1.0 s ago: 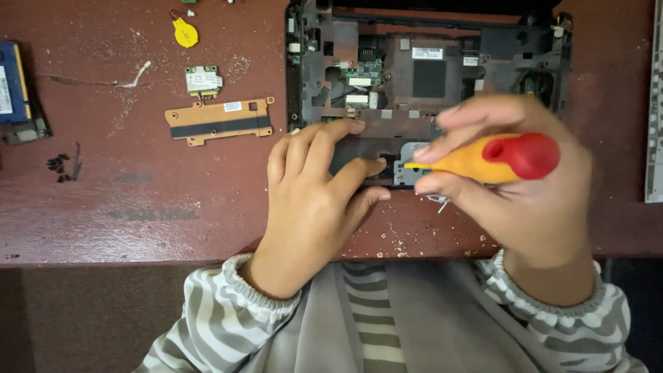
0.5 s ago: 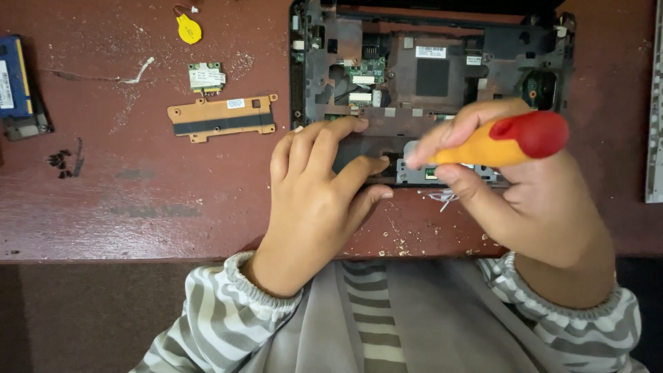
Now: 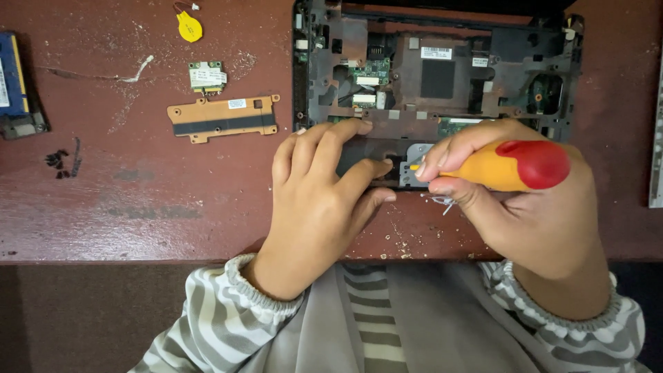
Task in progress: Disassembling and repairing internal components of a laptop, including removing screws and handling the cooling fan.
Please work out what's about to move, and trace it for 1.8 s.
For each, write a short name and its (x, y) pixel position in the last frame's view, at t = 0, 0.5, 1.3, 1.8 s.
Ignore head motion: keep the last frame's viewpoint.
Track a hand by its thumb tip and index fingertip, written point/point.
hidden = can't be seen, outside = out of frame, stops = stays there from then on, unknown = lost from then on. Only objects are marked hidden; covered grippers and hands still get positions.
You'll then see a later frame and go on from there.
orange screwdriver with red cap: (495, 166) (646, 128) (544, 188) outside
dark laptop top cover frame: (435, 98) (435, 98) (430, 124) outside
left hand: (398, 187)/(376, 168) (404, 194)/(382, 172) (414, 222)/(405, 208) (425, 217)/(401, 136)
right hand: (432, 176)/(442, 170) (597, 151)/(619, 113) (516, 213)/(534, 171) (649, 264)/outside

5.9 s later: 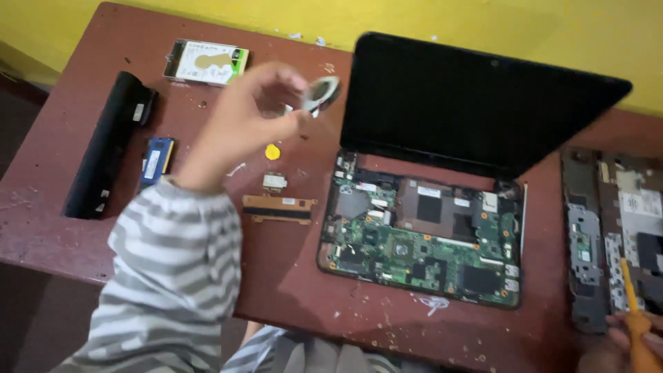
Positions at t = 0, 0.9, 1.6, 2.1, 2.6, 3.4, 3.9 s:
orange screwdriver with red cap: (636, 326) (421, 248) (388, 239) (421, 207) (426, 207) (431, 213) (427, 209)
laptop cooling fan: (320, 94) (320, 137) (316, 125) hidden hidden (348, 166) (351, 171)
left hand: (307, 117)/(302, 100) (300, 133)/(346, 127) (310, 126)/(337, 111) (339, 187)/(340, 175) (336, 170)/(329, 186) (362, 194)/(366, 144) (359, 170)/(370, 159)
right hand: (629, 326)/(628, 311) (414, 232)/(405, 196) (380, 222)/(364, 210) (397, 199)/(398, 187) (402, 198)/(405, 191) (418, 217)/(414, 190) (403, 207)/(405, 192)

